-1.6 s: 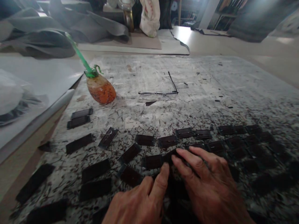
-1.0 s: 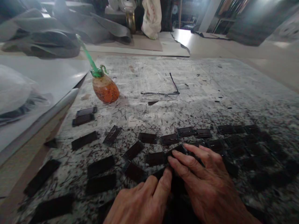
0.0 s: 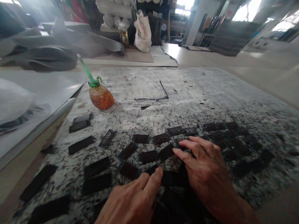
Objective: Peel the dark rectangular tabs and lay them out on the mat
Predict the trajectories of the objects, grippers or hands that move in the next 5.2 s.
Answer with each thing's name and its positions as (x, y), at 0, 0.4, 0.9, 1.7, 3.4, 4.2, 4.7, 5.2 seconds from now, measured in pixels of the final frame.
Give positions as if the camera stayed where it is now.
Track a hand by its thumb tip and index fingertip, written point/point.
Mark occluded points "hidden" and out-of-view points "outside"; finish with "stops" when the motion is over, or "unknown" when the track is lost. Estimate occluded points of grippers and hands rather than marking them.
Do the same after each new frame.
dark rectangular tab: hidden hidden hidden hidden (150, 185) (156, 184) (158, 169) (148, 158)
left hand: (141, 198)/(162, 171) (141, 200)/(162, 171) (145, 196)/(165, 171) (148, 168)/(155, 156) (145, 170)/(150, 161) (146, 172)/(152, 169) (132, 203)/(151, 192) unknown
right hand: (186, 155)/(174, 149) (187, 155)/(172, 148) (179, 166)/(163, 163) (149, 218)/(153, 209) unknown

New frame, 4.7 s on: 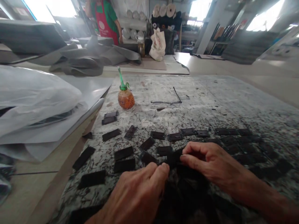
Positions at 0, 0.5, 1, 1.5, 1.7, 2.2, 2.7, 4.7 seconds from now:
dark rectangular tab: (175, 158) (164, 151) stops
right hand: (181, 157)/(187, 167) (170, 150)/(174, 159) (169, 150)/(172, 158) (170, 148)/(173, 156) (171, 147)/(173, 154) (175, 148)/(176, 153) (180, 149)/(174, 148) (180, 155)/(169, 150)

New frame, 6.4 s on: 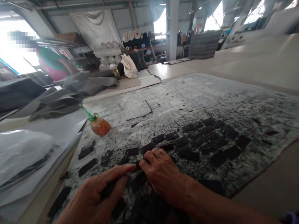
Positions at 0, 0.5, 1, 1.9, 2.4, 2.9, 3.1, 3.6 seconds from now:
dark rectangular tab: hidden (155, 140) (156, 140) (155, 144) (144, 148) (130, 157) (132, 155) (133, 158)
left hand: (132, 169)/(136, 165) (160, 144)/(158, 150) (160, 146)/(158, 153) (162, 152)/(157, 153) (148, 143)/(148, 147) (124, 160)/(123, 157) (127, 159)/(126, 156) (126, 166)/(127, 158)
right hand: (147, 171)/(141, 164) (144, 172)/(141, 162) (145, 173)/(140, 163) (143, 181)/(140, 178) (139, 199)/(144, 206) (139, 193)/(142, 203) (139, 196)/(145, 203) (141, 181)/(145, 188)

